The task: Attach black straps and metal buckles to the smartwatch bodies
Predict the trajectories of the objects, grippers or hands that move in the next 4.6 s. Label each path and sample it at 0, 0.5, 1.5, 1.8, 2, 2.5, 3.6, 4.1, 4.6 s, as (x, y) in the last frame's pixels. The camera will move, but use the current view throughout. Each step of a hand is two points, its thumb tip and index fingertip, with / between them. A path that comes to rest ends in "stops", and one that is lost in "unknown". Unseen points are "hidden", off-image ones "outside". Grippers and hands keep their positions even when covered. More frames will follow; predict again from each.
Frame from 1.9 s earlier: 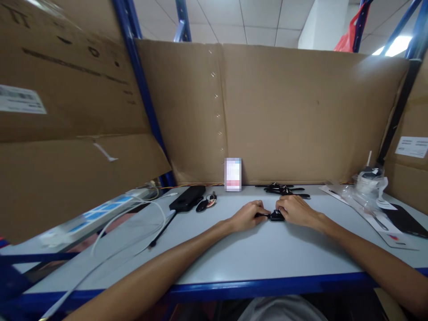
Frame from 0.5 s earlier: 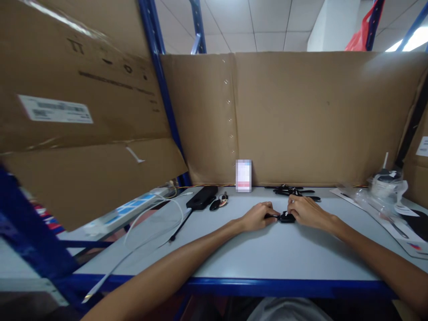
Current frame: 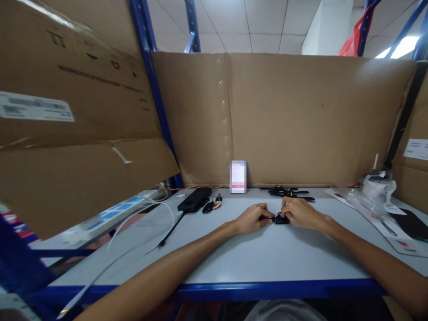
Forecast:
right hand: (288, 211)/(283, 218) (289, 211)/(283, 218) (288, 212)/(280, 220) (290, 210)/(284, 215) (287, 210)/(286, 214) (284, 209)/(279, 209) (276, 218)/(277, 213) (285, 211)/(279, 211) (291, 206)/(289, 208)

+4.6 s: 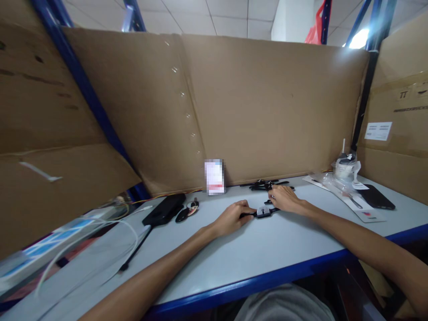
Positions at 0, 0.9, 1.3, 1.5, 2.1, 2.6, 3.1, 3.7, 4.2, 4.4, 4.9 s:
black smartwatch with straps: (263, 213) (265, 215) (264, 215) (264, 215) (265, 215) (261, 211) (288, 196) stops
black smartwatch with straps: (269, 187) (269, 187) (269, 187) (269, 187) (269, 187) (269, 187) (269, 187) (272, 187) (251, 207) (248, 212) (249, 213)
flat silver metal buckle: (263, 211) (281, 191) (280, 195) (280, 195) (280, 195) hidden hidden hidden hidden hidden hidden
left hand: (252, 216)/(260, 214) (252, 217)/(260, 213) (251, 217)/(260, 214) (252, 216)/(260, 212) (252, 216)/(257, 213) (246, 204)/(249, 208) (245, 204)/(248, 207) (245, 205)/(248, 208) (245, 200)/(250, 195) (246, 201)/(251, 200) (247, 214)/(255, 208)
right hand: (272, 198)/(270, 200) (280, 187)/(280, 189) (284, 186)/(284, 188) (289, 180)/(289, 181) (280, 184)/(280, 187) (259, 214)/(256, 211) (284, 187)/(283, 187) (283, 188)/(281, 185) (267, 203)/(265, 204) (267, 197)/(267, 201) (254, 210)/(259, 207)

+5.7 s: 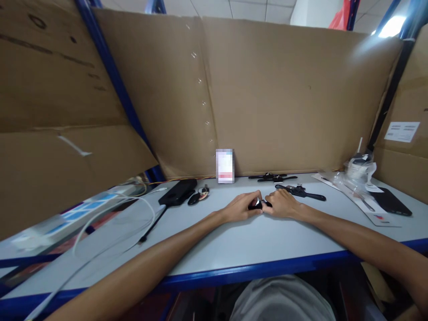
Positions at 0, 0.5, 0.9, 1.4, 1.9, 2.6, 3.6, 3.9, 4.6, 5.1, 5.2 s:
left hand: (262, 211)/(258, 206) (262, 211)/(259, 205) (262, 211)/(262, 203) (262, 210)/(261, 205) (262, 211)/(256, 208) (261, 210)/(259, 203) (261, 210)/(256, 207) (261, 209)/(265, 199) (261, 210)/(257, 207) stops

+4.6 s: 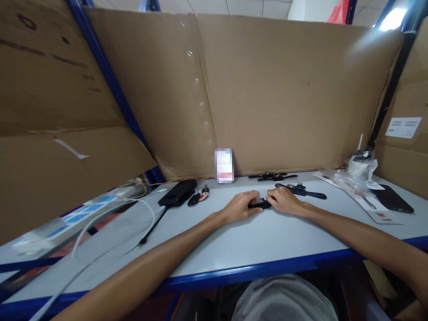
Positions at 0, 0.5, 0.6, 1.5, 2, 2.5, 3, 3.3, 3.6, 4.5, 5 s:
small black clasp: hidden hidden hidden hidden hidden (258, 198) (254, 190) stops
left hand: (261, 209)/(257, 206) (261, 209)/(257, 204) (261, 209)/(258, 204) (262, 207)/(260, 201) (260, 203)/(259, 204) (260, 199)/(256, 201) (256, 189)/(248, 195) (255, 188)/(248, 194) (250, 190)/(247, 195) (251, 189)/(247, 195) (255, 190)/(248, 197)
right hand: (268, 196)/(271, 203) (264, 202)/(271, 204) (264, 202)/(271, 204) (262, 200)/(263, 199) (264, 202)/(265, 201) (263, 199)/(264, 199) (269, 195)/(270, 195) (269, 195)/(270, 196) (272, 198)/(271, 198) (282, 184)/(283, 188) (282, 183)/(283, 186)

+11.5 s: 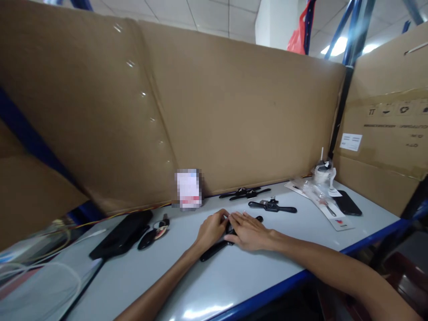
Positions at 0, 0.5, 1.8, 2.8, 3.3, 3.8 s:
black smartwatch with straps: (231, 235) (237, 234) (275, 209) (291, 205) (284, 208) (276, 202)
black smartwatch with straps: (251, 193) (251, 193) (251, 193) (246, 198) (228, 222) (228, 223)
small black clasp: (234, 217) (234, 219) (238, 218) (257, 200) (257, 200) hidden
flat silver metal buckle: (233, 225) (233, 225) (235, 225) (260, 205) (260, 205) hidden
left hand: (227, 218)/(230, 218) (224, 221)/(231, 218) (239, 224)/(240, 215) (243, 205)/(249, 201) (222, 229)/(227, 213) (223, 231)/(229, 220)
right hand: (224, 239)/(228, 217) (251, 228)/(243, 226) (284, 216)/(284, 211) (301, 208)/(301, 204) (294, 211)/(292, 206) (280, 198)/(280, 197)

